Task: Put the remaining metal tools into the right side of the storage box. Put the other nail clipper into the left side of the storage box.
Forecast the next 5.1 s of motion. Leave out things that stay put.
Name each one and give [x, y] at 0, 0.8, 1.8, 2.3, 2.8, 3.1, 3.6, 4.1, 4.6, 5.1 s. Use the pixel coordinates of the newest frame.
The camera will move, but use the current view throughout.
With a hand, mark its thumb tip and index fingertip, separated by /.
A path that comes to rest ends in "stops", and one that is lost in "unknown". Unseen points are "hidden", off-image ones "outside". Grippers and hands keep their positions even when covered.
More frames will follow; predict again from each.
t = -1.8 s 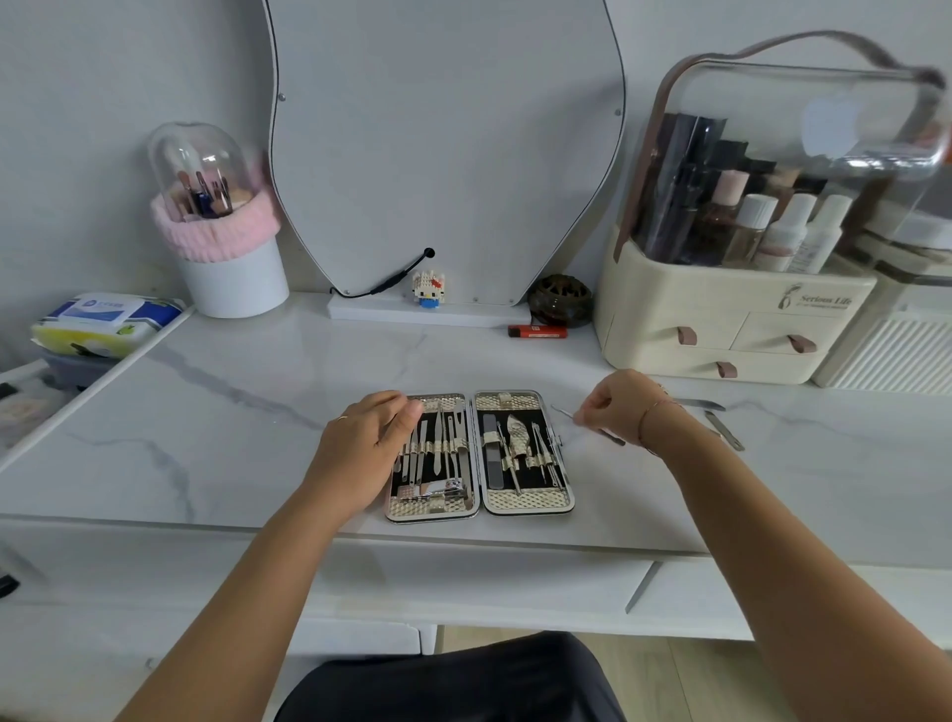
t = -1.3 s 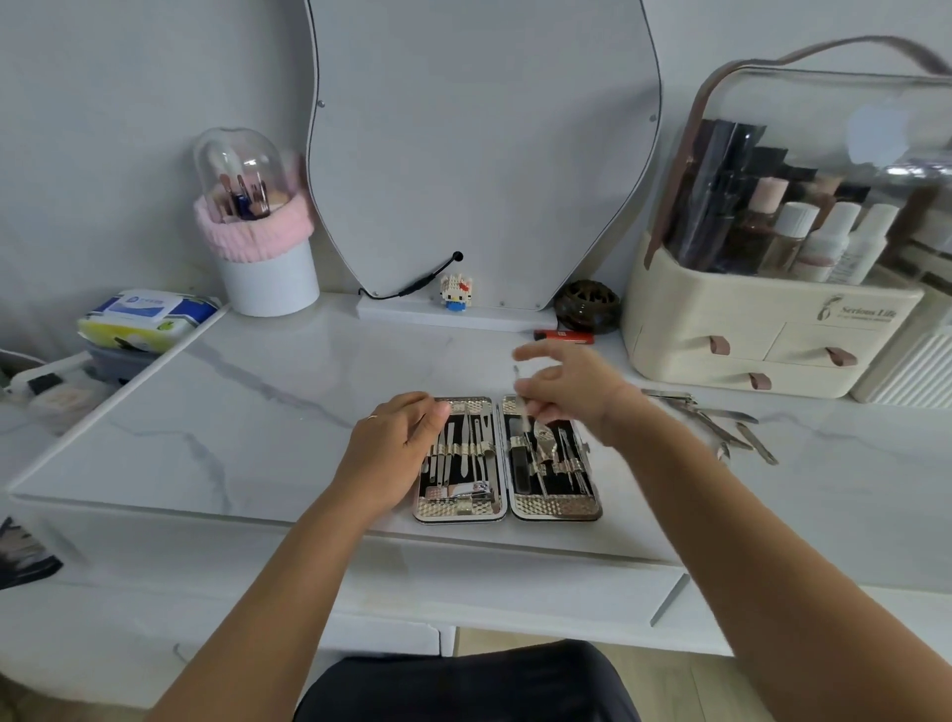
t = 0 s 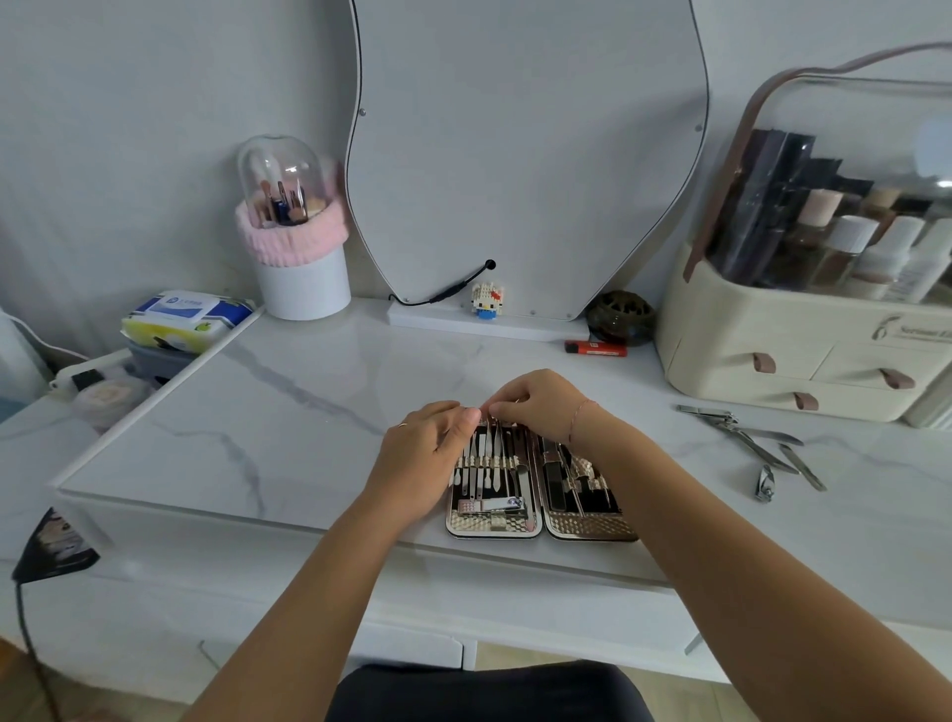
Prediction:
thin metal manicure pick: [495, 444] [509, 457] [509, 457] hidden hidden hidden hidden hidden hidden hidden
large silver nail clipper: [705, 411] [705, 411] [673, 397] [563, 411] [551, 401] [554, 425] [537, 516] [513, 519] [484, 522] [501, 524]
left hand: [472, 403]/[480, 427] [475, 411]/[474, 420] [476, 410]/[474, 408] [551, 394]/[560, 386] [519, 389]/[519, 385] [514, 432]/[520, 420] [483, 521]/[482, 483] [485, 542]/[478, 475] stops
right hand: [490, 405]/[481, 407] [589, 392]/[574, 385] [671, 396]/[670, 401] [547, 407]/[551, 405] [594, 381]/[581, 370] [584, 401]/[565, 406] [580, 481]/[570, 500] [543, 482]/[541, 507] [489, 519]/[479, 488] [531, 522]/[532, 510]

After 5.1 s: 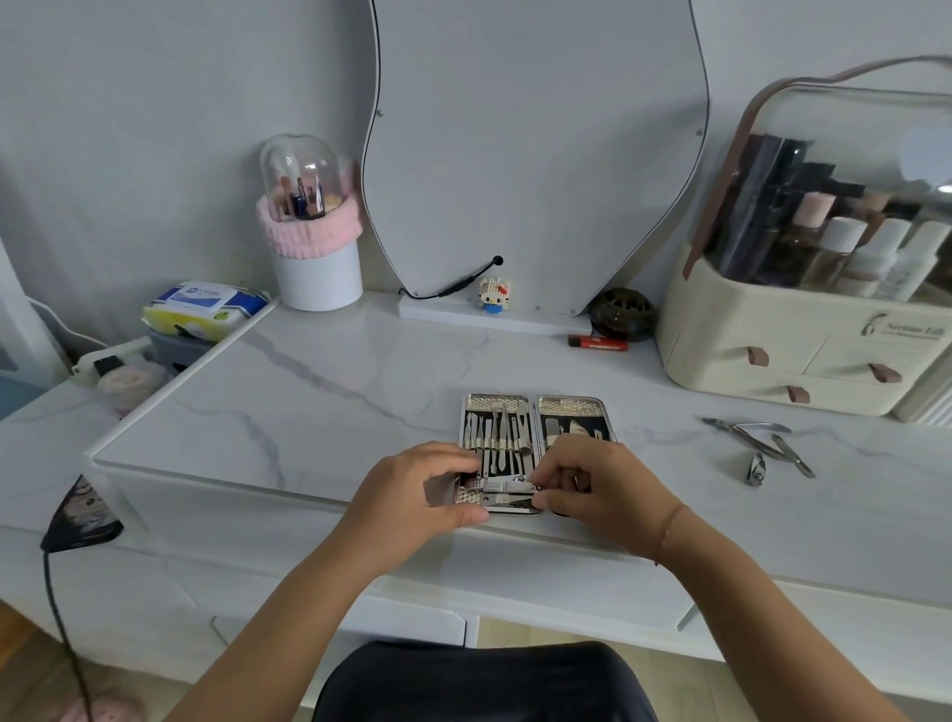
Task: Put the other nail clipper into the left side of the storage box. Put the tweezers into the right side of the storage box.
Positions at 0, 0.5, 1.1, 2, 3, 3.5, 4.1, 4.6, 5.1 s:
silver cuticle nipper: [745, 432] [745, 432] [745, 432] [747, 433] [587, 380] [620, 412] [618, 422] [610, 408] [591, 415]
left hand: [494, 514]/[487, 457] [490, 512]/[484, 459] [490, 512]/[483, 465] [520, 467]/[504, 408] [571, 384]/[572, 375] [594, 415]/[580, 412] [600, 419]/[588, 419] [593, 415]/[589, 411] [584, 396]/[587, 384]
right hand: [534, 498]/[535, 487] [518, 505]/[532, 497] [523, 494]/[526, 495] [750, 424]/[742, 422] [627, 386]/[596, 396] [645, 382]/[634, 405] [644, 382]/[629, 411] [634, 372]/[619, 395] [598, 386]/[590, 417]

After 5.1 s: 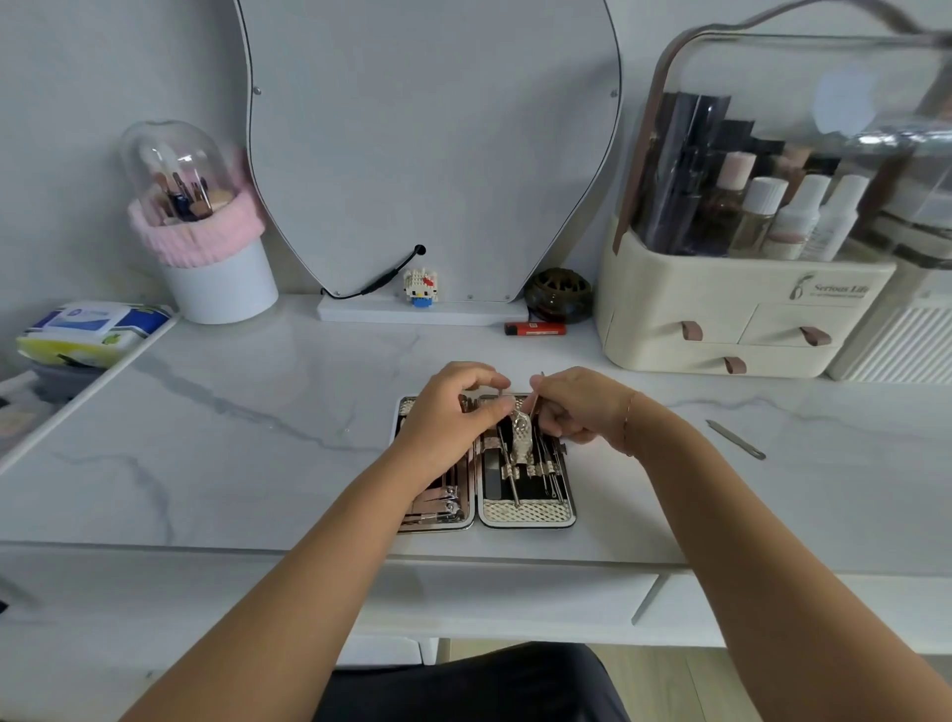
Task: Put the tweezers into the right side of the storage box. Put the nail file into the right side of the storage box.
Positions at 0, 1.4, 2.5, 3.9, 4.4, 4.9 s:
silver cuticle nipper: [522, 414] [517, 443] stops
small silver nail clipper: [691, 454] [691, 454] [691, 454] [524, 413] [520, 399] [528, 401]
left hand: [513, 395]/[516, 381] [434, 398]/[440, 383] [433, 396]/[437, 384] [512, 404]/[528, 387] [502, 407]/[513, 394] [498, 394]/[504, 386]
right hand: [531, 380]/[524, 415] [514, 420]/[520, 419] [538, 414]/[551, 414] [510, 418]/[525, 407] [518, 402]/[523, 404] [542, 384]/[549, 380]

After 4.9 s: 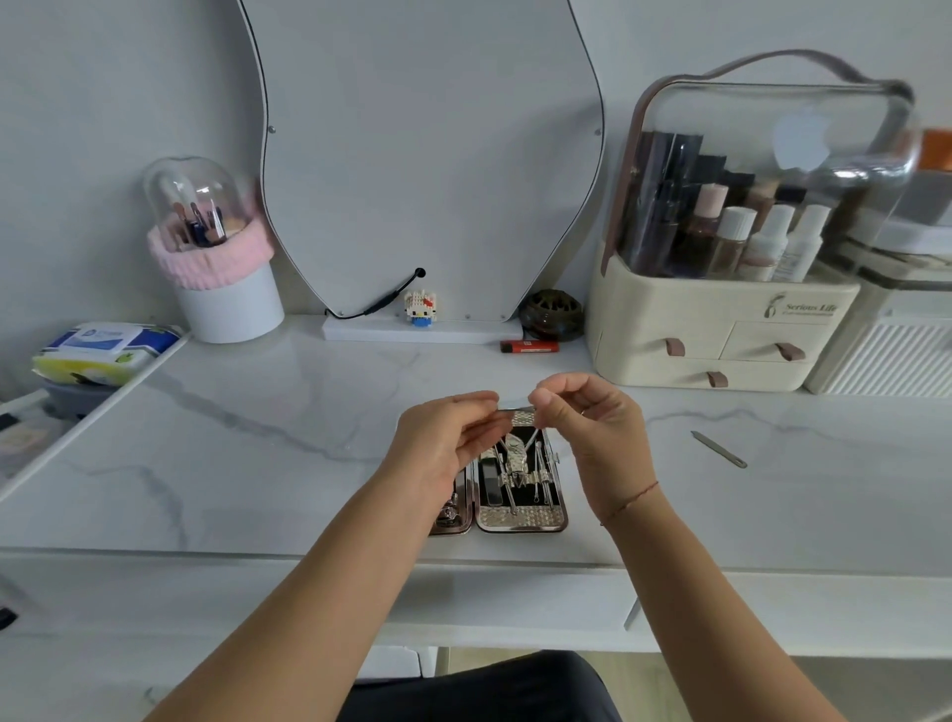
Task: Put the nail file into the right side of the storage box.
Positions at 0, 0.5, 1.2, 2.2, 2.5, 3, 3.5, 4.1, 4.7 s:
small silver nail clipper: [521, 411] [536, 405] [535, 409] [507, 411] [496, 415] [505, 417] [505, 417] [505, 417] hidden
flat metal nail file: [718, 448] [718, 448] [718, 448] [718, 448] [718, 448] [718, 448] [706, 445] [538, 403] [452, 414]
left hand: [494, 406]/[499, 398] [498, 409]/[508, 397] [450, 427]/[450, 396] [447, 419]/[452, 403] [446, 418]/[451, 404] [443, 414]/[450, 402] [444, 415]/[448, 400] [440, 410]/[446, 412] [405, 390]/[417, 405]
right hand: [534, 395]/[540, 391] [569, 374]/[541, 390] [565, 386]/[550, 398] [530, 398]/[525, 392] [496, 398]/[494, 395] [567, 393]/[564, 386] [707, 442]/[707, 444] [538, 404]/[538, 403] [452, 402]/[456, 401]

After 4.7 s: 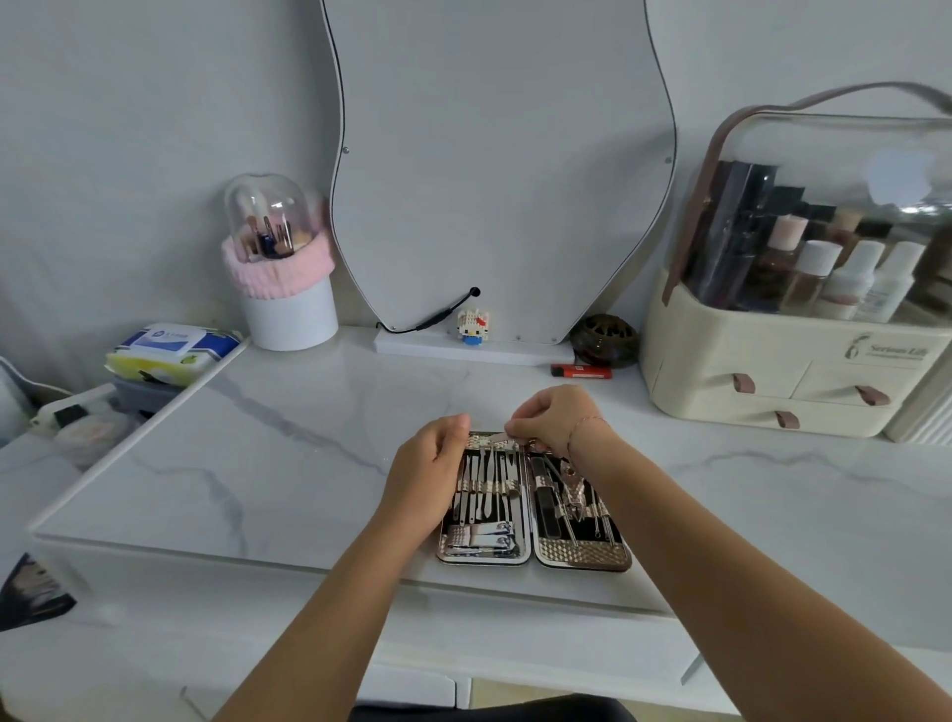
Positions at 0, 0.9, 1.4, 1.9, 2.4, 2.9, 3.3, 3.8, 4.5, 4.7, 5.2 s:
flat metal nail file: [509, 439] [502, 440] [509, 439] [510, 442] [505, 441] [495, 441] [502, 442] [497, 442] [483, 442] stops
left hand: [464, 411]/[472, 427] [463, 409]/[468, 437] [461, 410]/[469, 440] [447, 415]/[464, 423] [444, 412]/[468, 427] [444, 413]/[469, 428] [444, 412]/[467, 425] [449, 414]/[469, 427] [445, 412]/[468, 426] [445, 410]/[466, 423] [432, 447]/[446, 457]
right hand: [506, 426]/[511, 425] [504, 418]/[516, 427] [525, 435]/[521, 428] [527, 438]/[521, 436] [526, 439]/[516, 436] [514, 439]/[510, 426] [527, 439]/[529, 438] [518, 434]/[521, 435] [501, 436]/[502, 435] [509, 429]/[504, 424] [622, 482]/[606, 485]

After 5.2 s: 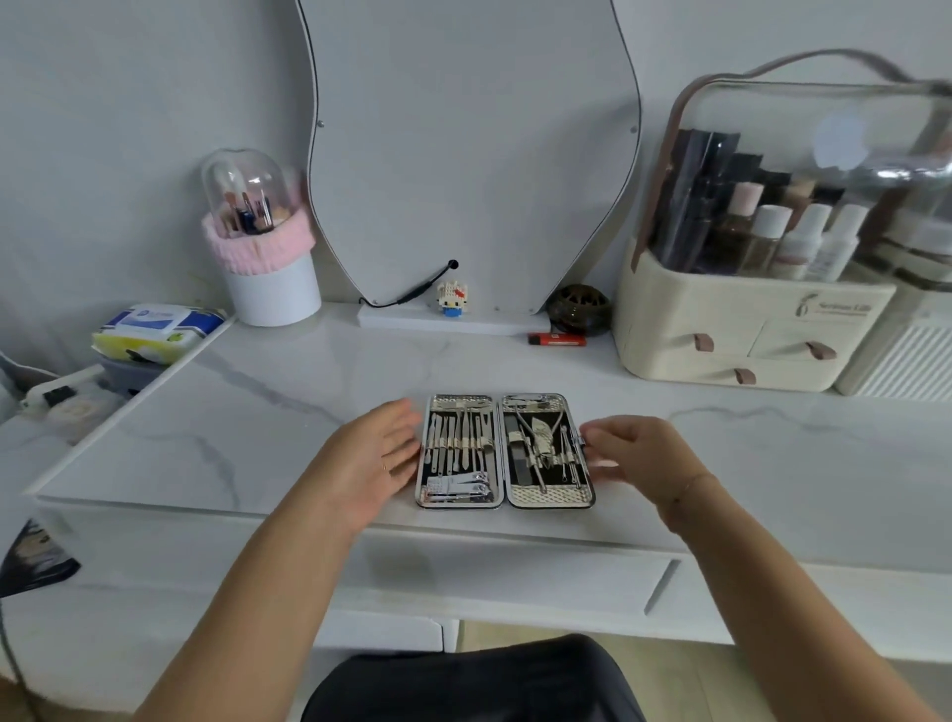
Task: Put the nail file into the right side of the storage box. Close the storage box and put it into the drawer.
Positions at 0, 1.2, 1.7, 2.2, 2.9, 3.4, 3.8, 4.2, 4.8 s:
gold manicure storage case: [503, 451] [491, 438] [491, 444] [491, 444] [491, 444] [491, 444] [491, 444] [491, 444] [748, 495]
left hand: [411, 405]/[425, 417] [486, 470]/[503, 441] [640, 540]/[628, 486] [757, 605]/[722, 520] [845, 696]/[778, 713] outside outside [443, 454]/[425, 487] [713, 492]/[666, 462]
right hand: [589, 434]/[575, 438] [545, 467]/[523, 441] [845, 613]/[849, 603] [845, 631]/[787, 617] outside outside outside [547, 481]/[571, 426] [904, 493]/[827, 450]

